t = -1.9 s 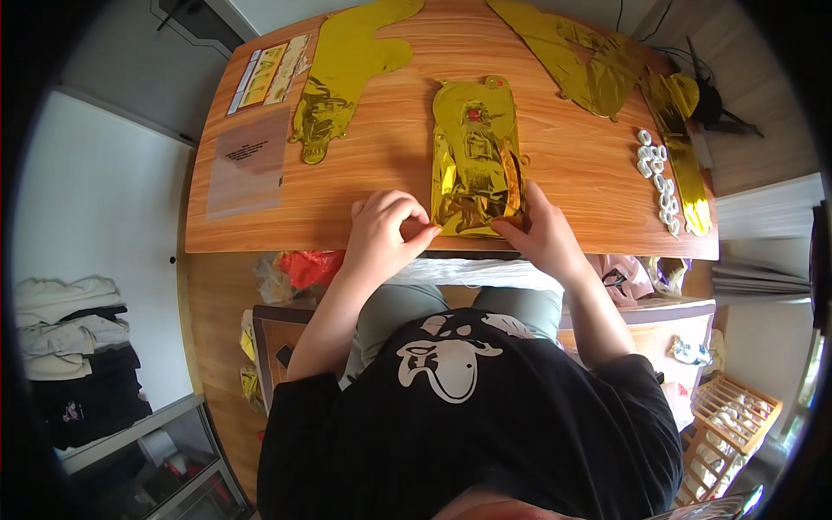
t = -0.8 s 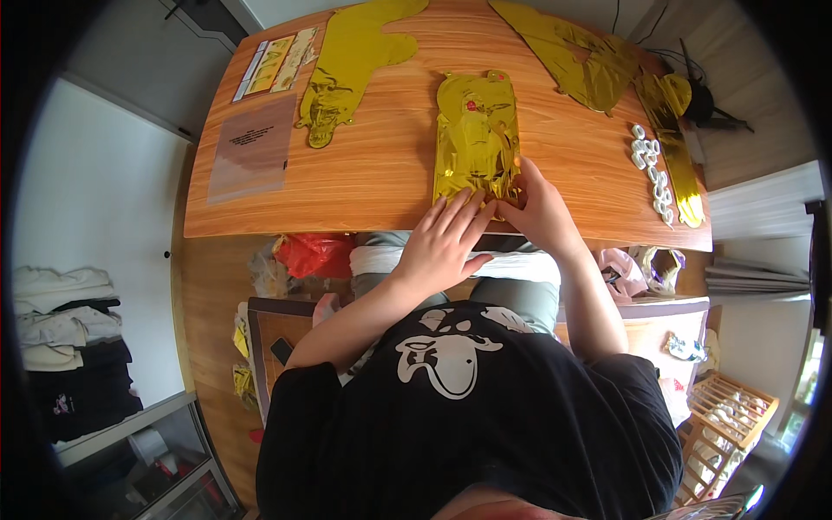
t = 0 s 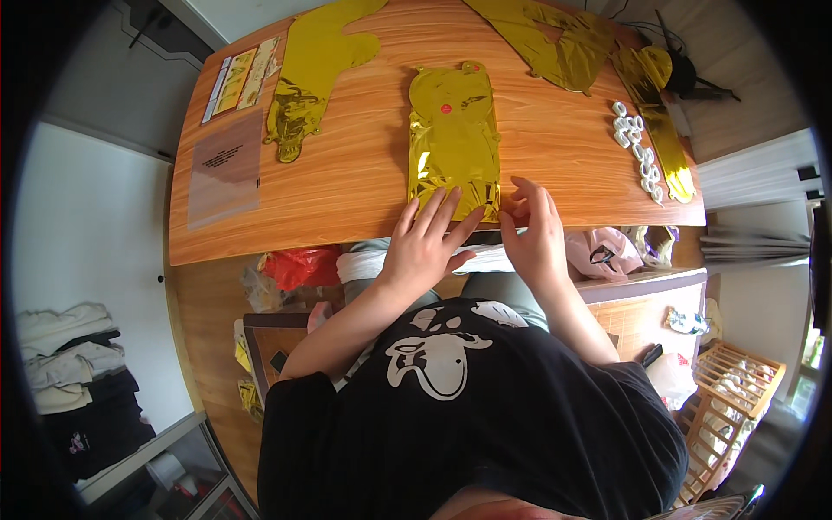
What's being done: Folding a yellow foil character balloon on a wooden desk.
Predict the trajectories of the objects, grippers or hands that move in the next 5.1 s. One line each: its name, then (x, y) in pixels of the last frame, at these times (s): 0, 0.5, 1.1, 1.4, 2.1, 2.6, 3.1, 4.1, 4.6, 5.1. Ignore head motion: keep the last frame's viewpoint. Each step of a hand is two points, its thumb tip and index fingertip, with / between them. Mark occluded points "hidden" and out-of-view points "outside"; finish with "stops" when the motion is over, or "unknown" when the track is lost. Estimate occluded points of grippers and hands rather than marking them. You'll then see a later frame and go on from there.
gold foil balloon: (454, 143) (453, 143) (454, 160) (453, 165) (450, 166) (452, 187) (451, 194) (456, 179) (455, 150) (456, 160)
left hand: (472, 253)/(480, 210) (467, 250)/(486, 212) (423, 247)/(434, 232) (419, 250)/(424, 245) (421, 239)/(423, 171) (412, 243)/(429, 194) (406, 238)/(429, 205) (425, 217)/(434, 188) (420, 187)/(397, 131) (412, 207)/(407, 163)
right hand: (506, 217)/(515, 182) (503, 241)/(499, 221) (512, 241)/(510, 236) (511, 244)/(512, 241) (495, 230)/(493, 179) (503, 234)/(483, 195) (504, 228)/(479, 197) (494, 217)/(486, 190) (486, 169)/(507, 137) (495, 211)/(497, 193)

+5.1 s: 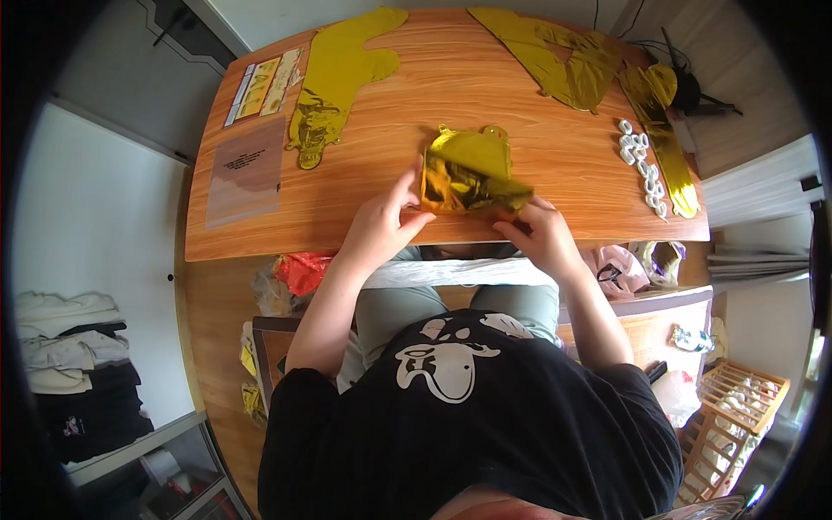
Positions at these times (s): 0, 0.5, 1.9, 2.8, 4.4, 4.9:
gold foil balloon: (469, 174) (467, 207) (470, 174) (473, 177) (454, 177) (443, 178)
left hand: (425, 217)/(423, 175) (426, 237)/(439, 223) (479, 201)/(495, 159) (474, 219)/(497, 169) unknown
right hand: (505, 224)/(507, 207) (507, 236)/(499, 221) (510, 194)/(525, 155) (517, 211)/(526, 180) (453, 188)/(477, 142) (442, 193)/(464, 144)

